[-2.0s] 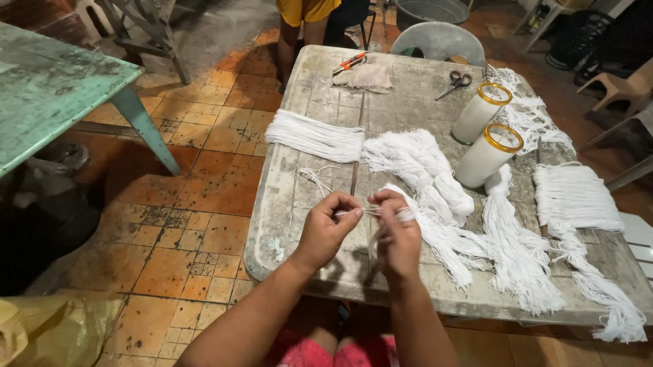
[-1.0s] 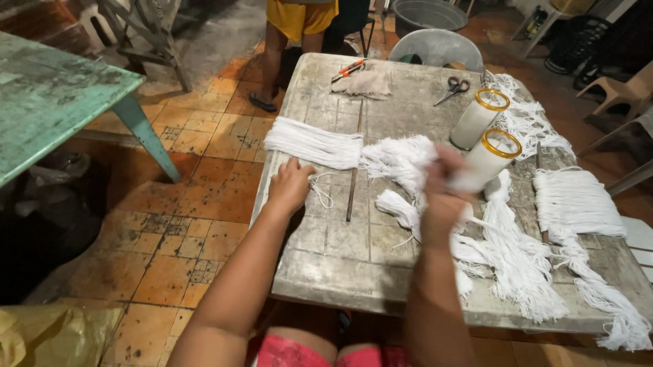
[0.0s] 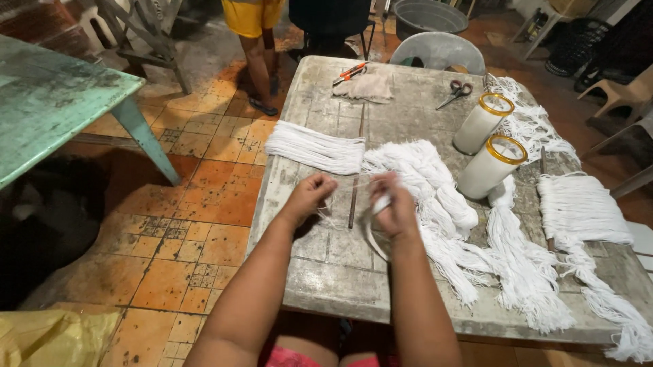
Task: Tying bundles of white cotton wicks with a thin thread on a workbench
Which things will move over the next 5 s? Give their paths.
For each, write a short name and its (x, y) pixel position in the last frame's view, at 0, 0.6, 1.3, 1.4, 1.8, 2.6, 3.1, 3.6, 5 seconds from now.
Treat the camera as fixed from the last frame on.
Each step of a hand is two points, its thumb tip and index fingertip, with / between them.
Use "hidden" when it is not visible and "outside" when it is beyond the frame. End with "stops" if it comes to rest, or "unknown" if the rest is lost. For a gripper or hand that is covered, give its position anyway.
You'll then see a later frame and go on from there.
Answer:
small bunch of knotted white wicks: (382, 205) (476, 211) (613, 281) (641, 296) (414, 246) (389, 227) (397, 256) (397, 256) (396, 240)
single white cotton thread: (349, 186) (380, 182) (331, 217) (332, 220) (352, 223) (353, 228) (325, 246) (332, 249) (360, 229)
left hand: (339, 188)/(335, 191) (266, 158)/(275, 161) (264, 162)/(276, 158) (270, 161)/(279, 156) (351, 143)/(354, 144) (372, 246)/(381, 215) (269, 225)/(267, 222) (271, 253)/(272, 249) (360, 230)/(360, 224)
right hand: (386, 175)/(381, 179) (522, 202)/(517, 196) unknown

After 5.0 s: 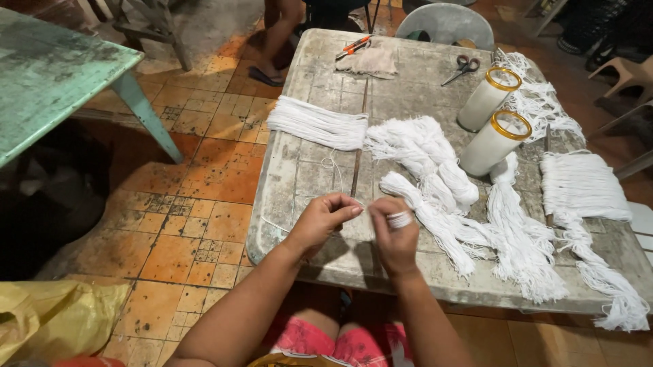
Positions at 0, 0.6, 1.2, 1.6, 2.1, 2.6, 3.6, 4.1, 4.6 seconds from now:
small bunch of knotted white wicks: (399, 219) (393, 217) (398, 221) (387, 224) (480, 231) (386, 201) (412, 232) stops
single white cotton thread: (363, 208) (360, 206) (362, 208) (375, 214) hidden hidden hidden hidden hidden
single white cotton thread: (333, 171) (333, 171) (333, 171) (333, 171) (333, 171) (332, 188) (352, 208) (342, 213) (346, 210)
left hand: (363, 209)/(363, 203) (357, 207)/(356, 203) (361, 211)/(359, 206) (364, 213)/(364, 207) (329, 186)/(331, 188) (308, 203)/(302, 201) (319, 207)/(317, 213) (283, 205)/(283, 201) (299, 214)/(292, 212)
right hand: (371, 208)/(369, 208) (366, 209)/(364, 210) (366, 211)/(367, 209) (394, 209)/(387, 219) (528, 216)/(535, 205) (352, 212)/(361, 179) (396, 212)/(395, 215) (403, 215)/(400, 217) (403, 214)/(399, 216)

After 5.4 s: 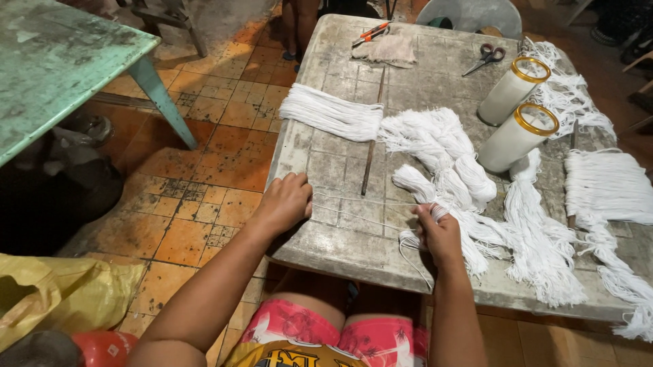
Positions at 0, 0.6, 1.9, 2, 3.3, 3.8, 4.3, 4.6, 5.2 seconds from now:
small bunch of knotted white wicks: (422, 227) (437, 219) (399, 217) (399, 220) (385, 231) (544, 241) (466, 199) stops
slim skein of white cotton wicks: (445, 204) (445, 204) (445, 204) (445, 204) (445, 204) (445, 204) (461, 213) stops
single white cotton thread: (361, 202) (353, 203) (367, 205) (368, 209) (382, 217) (439, 233) hidden hidden hidden
left hand: (310, 206)/(303, 202) (311, 191)/(305, 188) (365, 204)/(365, 201) (364, 209)/(362, 211) (378, 207)/(380, 204) (403, 231)/(400, 235) (424, 183)/(422, 180) (426, 182)/(424, 179) (435, 190)/(435, 185)
right hand: (418, 207)/(414, 211) (404, 215)/(407, 215) (370, 210)/(371, 209) (371, 209)/(372, 209) (365, 247)/(362, 227) outside (446, 191)/(448, 186) stops

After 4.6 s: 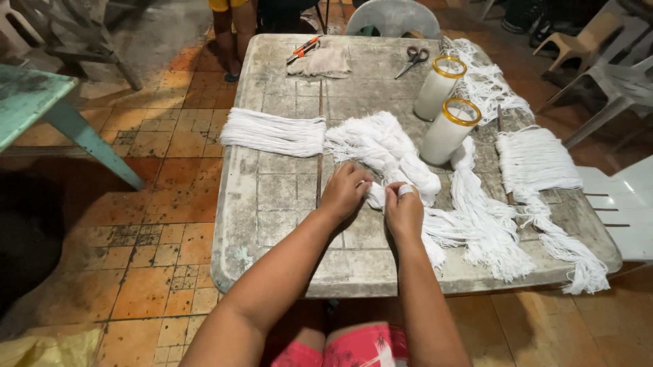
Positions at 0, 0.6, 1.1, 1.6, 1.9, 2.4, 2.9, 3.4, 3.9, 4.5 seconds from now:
small bunch of knotted white wicks: (406, 191) (408, 194) (410, 196) (356, 207) (366, 220) (378, 226) (378, 226) (379, 227) (377, 226) (397, 215)
slim skein of white cotton wicks: (403, 207) (401, 207) (400, 208) (384, 214) stops
single white cotton thread: hidden (383, 188) (301, 175) (320, 204) (322, 200) (316, 199) (311, 197) (310, 204) (312, 218) (310, 212)
left hand: (371, 183)/(369, 180) (381, 189)/(380, 184) (179, 111)/(199, 118) (308, 188)/(304, 188) (296, 191)/(293, 193) (266, 191)/(265, 192) (254, 189)/(253, 188) (253, 202)/(248, 198) (254, 223)/(250, 222) (246, 219)/(241, 215)
right hand: (387, 187)/(389, 187) (389, 186)/(390, 187) (382, 195)/(395, 186) (328, 212)/(329, 195) (350, 208)/(349, 209) (372, 204)/(369, 205) (374, 203)/(371, 205) (378, 202)/(374, 205) (371, 205)/(368, 208) (369, 206)/(378, 200)

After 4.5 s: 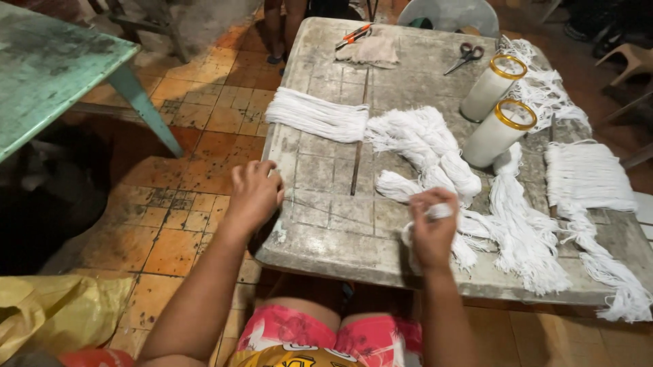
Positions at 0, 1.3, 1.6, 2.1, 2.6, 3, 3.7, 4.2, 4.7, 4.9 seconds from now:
small bunch of knotted white wicks: (434, 214) (400, 213) (399, 213) (407, 214) (379, 226) (499, 232) (443, 197) (441, 200) (443, 200) (433, 196)
slim skein of white cotton wicks: (423, 202) (423, 202) (423, 202) (423, 202) (423, 202) (423, 202) (433, 207) (443, 215) (437, 208) (433, 205)
single white cotton thread: (345, 199) (369, 201) (374, 206) (374, 200) (375, 211) (420, 220) hidden hidden hidden hidden
single white cotton thread: hidden hidden hidden hidden hidden hidden hidden hidden (328, 137) (334, 156)
left hand: (281, 197)/(277, 193) (367, 198)/(365, 194) (371, 205)/(370, 201) (372, 203)/(372, 198) (379, 203)/(380, 197) (392, 216)/(395, 218) (388, 175)/(386, 174) (417, 183)/(414, 180) (211, 72)/(216, 76) (250, 99)/(255, 102)
right hand: (406, 201)/(416, 196) (373, 203)/(373, 203) (373, 201)/(373, 202) (377, 200)/(379, 204) (363, 232)/(359, 214) (558, 207)/(564, 198) (416, 197)/(440, 178) (413, 197)/(417, 192) (416, 198)/(439, 179) (408, 191)/(409, 182)

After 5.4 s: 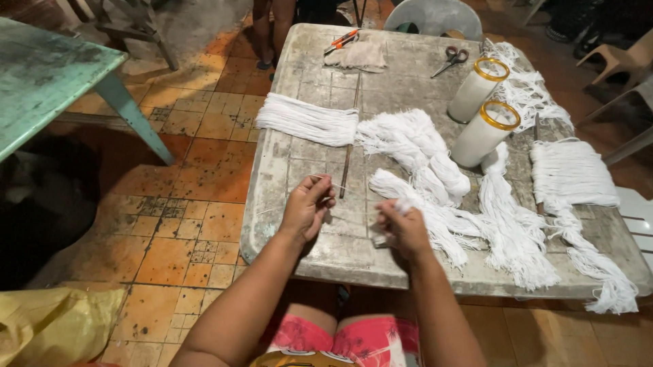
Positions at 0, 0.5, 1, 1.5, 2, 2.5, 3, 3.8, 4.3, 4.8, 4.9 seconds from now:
small bunch of knotted white wicks: (398, 212) (409, 222) (408, 222) (398, 215) (394, 233) (428, 214) (391, 227) (384, 219) (388, 220) (384, 224) (380, 225)
single white cotton thread: (355, 196) (350, 202) (347, 203) (326, 212) (329, 212) (335, 201) (363, 215) (357, 208) (359, 214) (368, 212) (368, 214)
left hand: (329, 180)/(327, 180) (307, 179)/(306, 177) (297, 185)/(294, 181) (268, 213)/(266, 207) (270, 215)/(263, 212) (270, 199)/(267, 195) (364, 218)/(367, 207) (356, 209)/(354, 203) (358, 215)/(362, 213) (358, 212)/(357, 208) (359, 212)/(359, 207)
right hand: (382, 204)/(379, 206) (403, 200)/(399, 202) (403, 201)/(399, 203) (374, 214)/(375, 212) (395, 214)/(390, 215) (399, 207)/(409, 204) (364, 215)/(365, 213) (361, 213)/(361, 213) (362, 212)/(363, 209) (383, 209)/(377, 213) (387, 211)/(378, 207)

